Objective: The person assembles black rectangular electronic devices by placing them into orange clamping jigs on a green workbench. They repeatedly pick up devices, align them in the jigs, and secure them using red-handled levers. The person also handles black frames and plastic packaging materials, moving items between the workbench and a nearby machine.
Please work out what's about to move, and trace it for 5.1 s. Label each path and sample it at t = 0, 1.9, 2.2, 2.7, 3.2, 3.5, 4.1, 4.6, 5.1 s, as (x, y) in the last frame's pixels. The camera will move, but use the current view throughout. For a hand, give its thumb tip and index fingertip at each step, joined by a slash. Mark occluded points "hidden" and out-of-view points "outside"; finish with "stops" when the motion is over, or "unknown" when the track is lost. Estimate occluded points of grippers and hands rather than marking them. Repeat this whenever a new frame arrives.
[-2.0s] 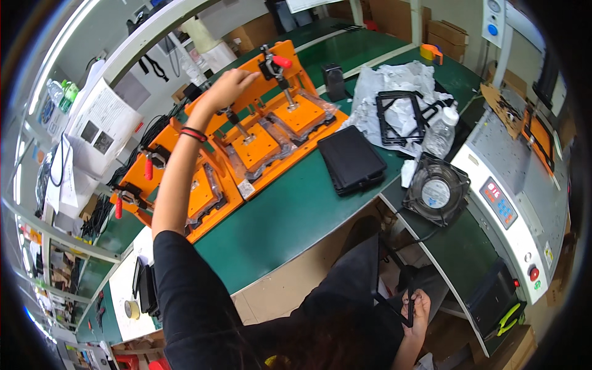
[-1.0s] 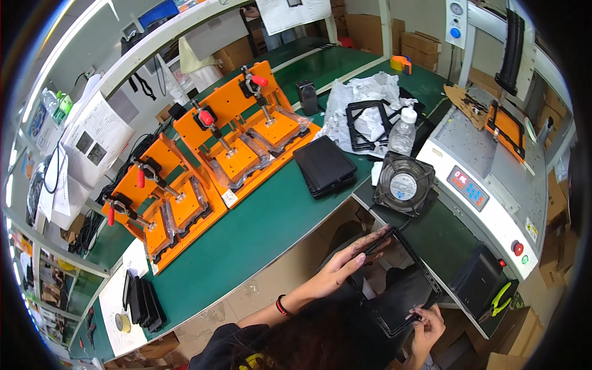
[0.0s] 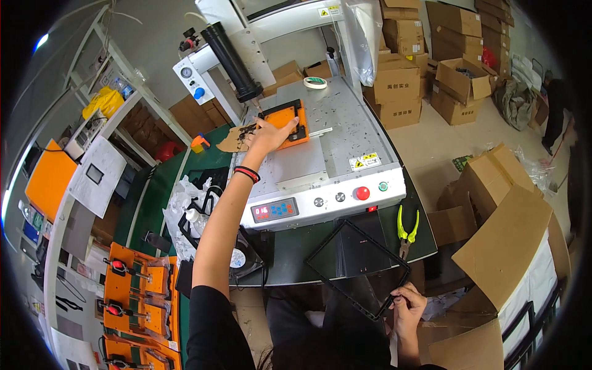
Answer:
black rectangular plastic frame: (358, 269) (281, 140) (279, 132) stops
black rectangular plastic frame: (282, 123) (224, 253) (234, 254) (270, 261) (296, 265) (318, 293) (296, 328) (288, 332) (282, 289)
black back panel with logo: (367, 245) (367, 245) (367, 245) (367, 245) (367, 245) (367, 245) (367, 245) (367, 245) (300, 295)
left hand: (298, 122)/(251, 119) (249, 293)/(189, 271) (258, 294)/(199, 272) (280, 303)/(230, 272) (301, 311)/(251, 273) (317, 332)/(273, 293) (285, 317)/(316, 304) (287, 333)/(310, 323) (263, 315)/(306, 285)
right hand: (394, 297)/(391, 292) (275, 157)/(282, 152) (289, 154)/(296, 141) (397, 208)/(395, 188) (377, 206)/(380, 183) (340, 320)/(322, 235) (297, 320)/(285, 284) (352, 276)/(370, 249) (309, 336)/(312, 305)

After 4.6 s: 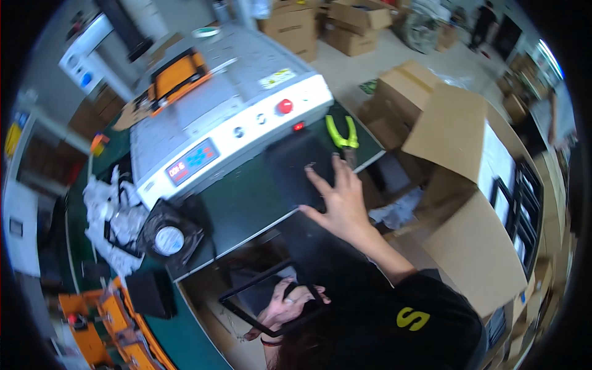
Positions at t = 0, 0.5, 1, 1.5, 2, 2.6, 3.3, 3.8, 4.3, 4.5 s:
black rectangular plastic frame: (273, 298) (238, 252) (249, 257) (253, 260) (260, 256) (227, 299) outside outside outside outside
black back panel with logo: (301, 166) (258, 248) (251, 254) (252, 260) (259, 257) (225, 302) outside outside outside outside
left hand: (272, 300)/(290, 276) (234, 293)/(260, 239) (241, 297)/(268, 233) (245, 299)/(267, 240) (244, 294)/(263, 245) (227, 318)/(220, 304) outside unknown
right hand: (305, 206)/(311, 168) (300, 290)/(283, 251) (290, 295)/(274, 259) (290, 297)/(274, 264) (291, 291)/(278, 246) (230, 285)/(213, 269) outside (238, 369)/outside outside outside

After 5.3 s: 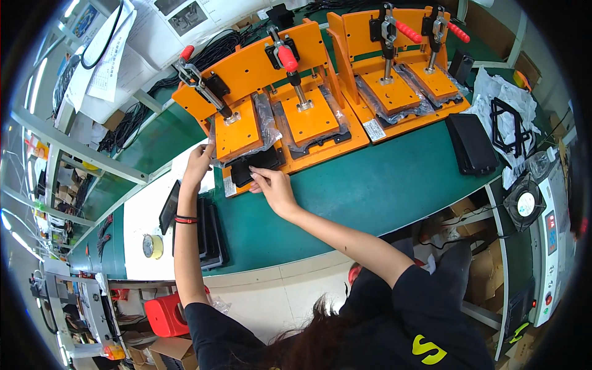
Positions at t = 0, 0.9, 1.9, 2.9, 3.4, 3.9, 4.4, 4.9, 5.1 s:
black rectangular plastic frame: (252, 166) (254, 161) (259, 188) (348, 219) (356, 221) (455, 183) (477, 141) (478, 139) (472, 140)
black back panel with logo: (252, 166) (254, 161) (259, 188) (348, 219) (356, 221) (455, 183) (477, 141) (478, 139) (472, 140)
red-handled clamp lever: (187, 54) (187, 54) (187, 54) (212, 82) (201, 100) stops
left hand: (212, 141)/(215, 149) (205, 140)/(212, 144) (199, 134)/(219, 122) (226, 63)/(224, 74) (261, 109)/(259, 94) (461, 132)/(453, 114) (472, 93)/(464, 92) (454, 126)/(442, 114) (456, 140)/(445, 126)
right hand: (253, 175)/(250, 169) (241, 160)/(241, 165) (267, 212)/(264, 216) (366, 251)/(359, 254) (377, 249)/(369, 252) (455, 227)/(449, 227) (485, 165)/(481, 175) (506, 151)/(500, 154) (499, 139)/(484, 152)

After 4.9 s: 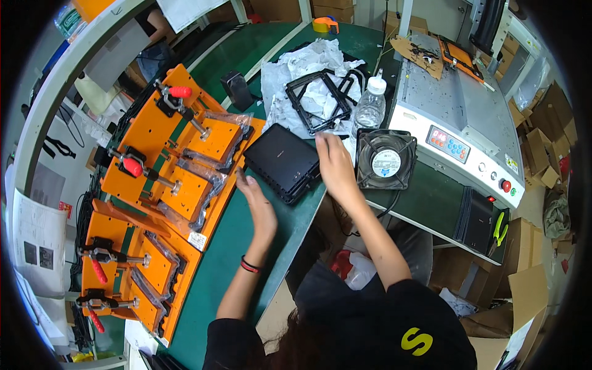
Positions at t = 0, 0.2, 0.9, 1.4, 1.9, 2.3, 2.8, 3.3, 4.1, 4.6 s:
black rectangular plastic frame: hidden hidden hidden hidden (496, 368) hidden (460, 267) (452, 228) (424, 244) (460, 230)
left hand: (246, 176)/(238, 165) (261, 182)/(251, 170) (312, 235)/(284, 214) (437, 179)/(439, 172) (437, 180)/(439, 176) (443, 188)/(444, 187) (443, 190)/(446, 189) (431, 174)/(436, 177) (419, 168)/(424, 169) (383, 251)/(385, 243)
right hand: (319, 137)/(319, 141) (307, 129)/(308, 149) (430, 225)/(435, 197) unknown

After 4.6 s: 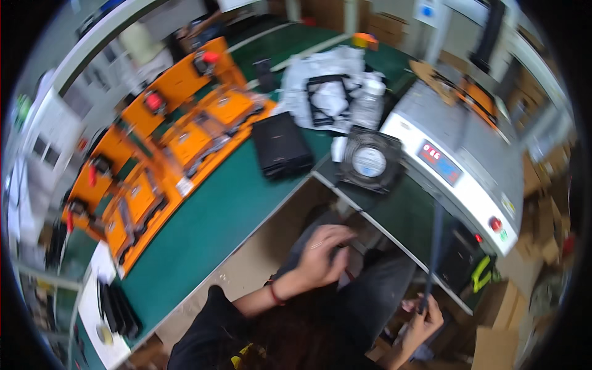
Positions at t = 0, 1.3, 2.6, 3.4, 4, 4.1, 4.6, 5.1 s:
black rectangular plastic frame: (479, 100) (479, 100) (479, 100) (479, 100) (479, 100) (479, 100) (470, 96) (328, 176)
black rectangular plastic frame: (433, 254) (363, 235) (292, 243) (301, 238) (411, 261) (436, 275) (519, 194) (470, 117)
left hand: (340, 245)/(343, 237) (80, 171)/(75, 172) (163, 207)/(146, 194) (167, 215)/(143, 203) (397, 148)/(388, 106) (457, 127)/(427, 85) (497, 112)/(455, 66) (333, 219)/(320, 145)
right hand: (417, 302)/(417, 293) (373, 285)/(371, 277) (315, 283)/(310, 270) (332, 276)/(326, 270) (394, 317)/(396, 304) (410, 322)/(415, 313) (493, 239)/(502, 232) (466, 132)/(468, 131)

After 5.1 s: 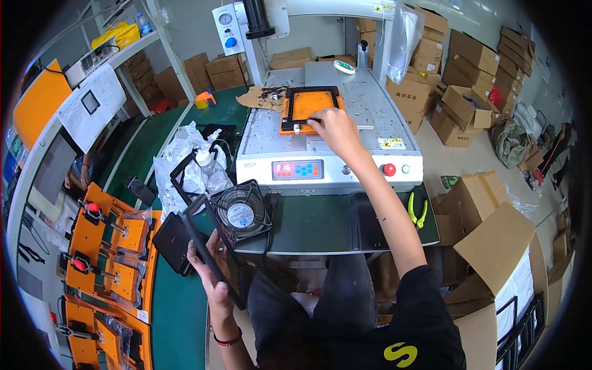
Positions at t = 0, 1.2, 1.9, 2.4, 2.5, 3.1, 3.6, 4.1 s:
black rectangular plastic frame: (213, 252) (341, 271) (289, 302) (287, 270) (285, 268) (289, 275) stops
black rectangular plastic frame: (312, 107) (314, 95) stops
black back panel with logo: (372, 222) (372, 222) (377, 224) (341, 251) (314, 269) (294, 272) (291, 273) (291, 278)
left hand: (224, 283)/(194, 232) (304, 301)/(300, 262) (243, 306)/(309, 278) (258, 277)/(299, 249) (250, 280)/(295, 251) (254, 291)/(300, 248) (261, 280)/(297, 250) (255, 289)/(297, 259)
right hand: (311, 125)/(315, 122) (383, 258)/(326, 202) (362, 252)/(390, 225) (351, 297)/(363, 256) (324, 316)/(335, 274) (299, 318)/(311, 280) (296, 320)/(307, 282) (311, 293)/(324, 254)

